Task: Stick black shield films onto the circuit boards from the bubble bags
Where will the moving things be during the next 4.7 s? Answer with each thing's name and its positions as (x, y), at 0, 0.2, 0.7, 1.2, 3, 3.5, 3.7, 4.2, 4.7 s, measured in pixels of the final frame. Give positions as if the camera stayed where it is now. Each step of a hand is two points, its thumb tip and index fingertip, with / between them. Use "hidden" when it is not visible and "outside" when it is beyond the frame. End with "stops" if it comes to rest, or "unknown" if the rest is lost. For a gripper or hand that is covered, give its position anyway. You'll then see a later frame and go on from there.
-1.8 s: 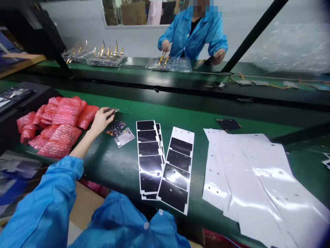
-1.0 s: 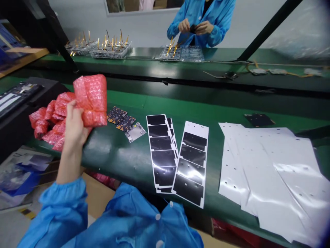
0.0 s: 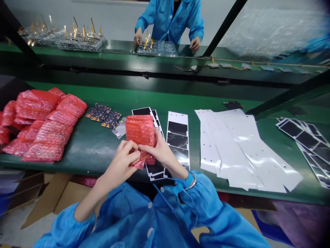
red bubble bag: (140, 138) (138, 131) (144, 126) (135, 124) hidden hidden hidden hidden hidden
white film backing strip: (178, 139) (178, 139) (178, 139) (178, 139) (178, 139) (178, 139) (178, 139) (188, 133) (175, 134)
black shield film: (177, 128) (177, 128) (177, 128) (177, 128) (177, 128) (177, 128) (177, 128) (177, 128) (171, 130)
black shield film: (177, 141) (177, 141) (177, 141) (177, 141) (177, 141) (177, 141) (177, 141) (177, 141) (170, 146)
black shield film: (179, 155) (179, 155) (179, 155) (179, 155) (179, 155) (179, 155) (179, 155) (179, 155) (172, 161)
black shield film: (177, 171) (177, 171) (177, 171) (177, 171) (177, 171) (177, 171) (177, 171) (177, 171) (173, 180)
left hand: (140, 159)/(137, 166) (134, 154)/(140, 153) (130, 153)/(126, 153) (123, 130)/(119, 122) (230, 136)/(272, 125) (157, 158)/(165, 145) (168, 165)/(178, 148) (168, 168)/(174, 148) (165, 138)/(162, 138)
right hand: (137, 145)/(146, 134) (135, 137)/(142, 129) (144, 124)/(146, 120) (130, 130)/(141, 122) unknown

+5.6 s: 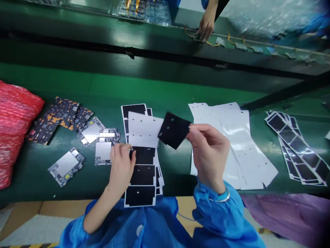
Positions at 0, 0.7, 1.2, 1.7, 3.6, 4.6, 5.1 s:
black shield film: (174, 130) (154, 141) (162, 140) (158, 143) (146, 176) (153, 92) (153, 92)
circuit board with silver shield: (104, 152) (105, 148) (90, 145) (83, 143) (139, 164) (185, 97) (185, 97)
left hand: (134, 151)/(134, 146) (122, 153)/(106, 138) (87, 152)/(93, 145) (87, 151)/(77, 138) (134, 186)/(127, 159) (133, 167)/(130, 153) (131, 170)/(126, 158)
right hand: (185, 130)/(181, 131) (164, 144)/(167, 147) (171, 145)/(175, 147) (166, 146)/(172, 147) (160, 167)/(170, 173) (139, 176)/(141, 143) (137, 187)/(138, 152)

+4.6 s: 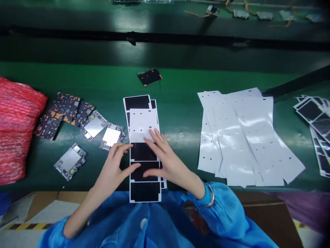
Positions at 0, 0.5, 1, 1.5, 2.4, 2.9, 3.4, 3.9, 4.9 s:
white film backing strip: (144, 154) (147, 151) (144, 153) (145, 150) (148, 148) (146, 155) stops
black shield film: (143, 152) (143, 152) (142, 153) (145, 157) (175, 144) (143, 159) (162, 144) (159, 147) (134, 193)
circuit board with silver shield: (112, 137) (112, 137) (112, 137) (112, 137) (112, 137) (112, 137) (96, 134) (96, 141) (129, 179)
left hand: (135, 162)/(132, 148) (134, 164)/(128, 152) (138, 170)/(138, 170) (143, 172)/(146, 173) (133, 161)/(137, 154) (136, 167)/(138, 164) (97, 142)/(86, 128) (101, 148)/(83, 129) (135, 192)/(112, 144)
right hand: (142, 171)/(143, 138) (141, 181)/(140, 146) (139, 201)/(139, 157) (150, 163)/(146, 167) (179, 146)/(176, 147) (158, 154)/(162, 158) (178, 147)/(181, 150) (175, 146)/(180, 150) (168, 167)/(177, 170)

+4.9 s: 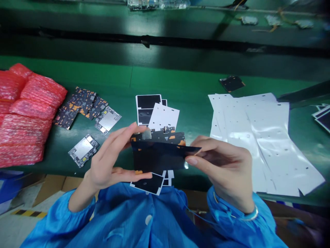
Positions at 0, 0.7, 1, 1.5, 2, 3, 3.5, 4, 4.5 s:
white film backing strip: (162, 125) (162, 125) (160, 139) (158, 130) (155, 137) (160, 131) stops
black shield film: (162, 156) (177, 87) (180, 73) stops
black shield film: (152, 162) (152, 162) (152, 162) (156, 143) (154, 149) (151, 146) (175, 138) (178, 137) (193, 144)
circuit board with silver shield: (158, 146) (195, 91) (205, 76) stops
circuit board with silver shield: (108, 120) (108, 120) (108, 120) (108, 120) (108, 120) (108, 120) (119, 125) (125, 123) (146, 135)
right hand: (181, 156)/(190, 158) (172, 150)/(173, 134) (152, 163)/(152, 136) (156, 155)/(153, 142) (158, 158)/(154, 156) (172, 147)/(169, 138) (184, 142)/(186, 142) (188, 142)/(191, 143) (201, 144)/(203, 148)

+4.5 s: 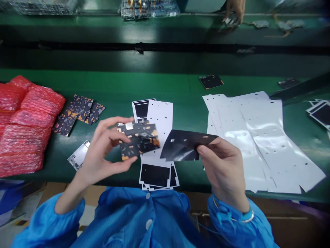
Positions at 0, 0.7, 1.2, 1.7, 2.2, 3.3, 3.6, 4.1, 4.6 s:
white film backing strip: (160, 141) (160, 141) (160, 141) (160, 141) (158, 139) (165, 133) (167, 132) (169, 135) (159, 134)
black shield film: (187, 145) (162, 160) (166, 158) (163, 155) (207, 80) stops
black shield film: (155, 175) (155, 175) (155, 175) (155, 175) (155, 175) (158, 155) (160, 156) (169, 161) (153, 154)
circuit board with silver shield: (138, 139) hidden (161, 146) (161, 144) (207, 80) stops
left hand: (134, 153)/(130, 139) (154, 178)/(137, 124) (156, 178)/(145, 126) (151, 173)/(154, 148) (166, 98)/(163, 69) (150, 165)/(151, 168) (154, 166)/(156, 170) (151, 166)/(149, 175) (153, 174)/(157, 162)
right hand: (194, 145)/(197, 149) (179, 156)/(190, 162) (181, 158)/(194, 162) (178, 158)/(190, 165) (154, 184)/(153, 147) (158, 167)/(153, 166) (164, 170)/(158, 168) (175, 157)/(173, 159) (173, 159)/(165, 154)

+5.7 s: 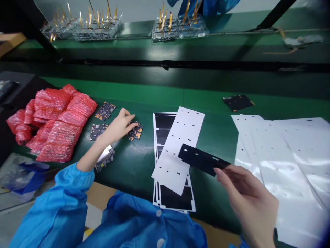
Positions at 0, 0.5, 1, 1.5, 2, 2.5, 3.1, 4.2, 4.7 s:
white film backing strip: (179, 149) (179, 149) (179, 149) (179, 149) (179, 149) (182, 147) (239, 151) stops
white film backing strip: (162, 145) (162, 145) (162, 145) (162, 145) (162, 145) (162, 145) (172, 166) (188, 183) (195, 180)
black shield film: (203, 160) (205, 161) (185, 177) (196, 179) (209, 181) (194, 97) stops
black shield film: (164, 123) (164, 123) (164, 123) (164, 123) (164, 123) (164, 123) (164, 123) (177, 140) (193, 137)
black and orange circuit board: (132, 127) (131, 129) (185, 162) (195, 167) (204, 167) (194, 97) stops
left hand: (136, 127)/(135, 117) (129, 138)/(131, 123) (160, 190)/(154, 137) (162, 193)/(158, 140) (161, 187)/(177, 166) (175, 119)/(180, 96) (157, 170)/(167, 160) (176, 157)/(177, 162) (171, 145)/(166, 137)
right hand: (214, 171)/(220, 172) (214, 164)/(218, 168) (198, 175)/(208, 179) (206, 179)/(221, 188) (206, 179)/(216, 187) (171, 175)/(177, 147) (183, 174)/(187, 147) (185, 157)/(179, 156) (220, 142)/(217, 148)

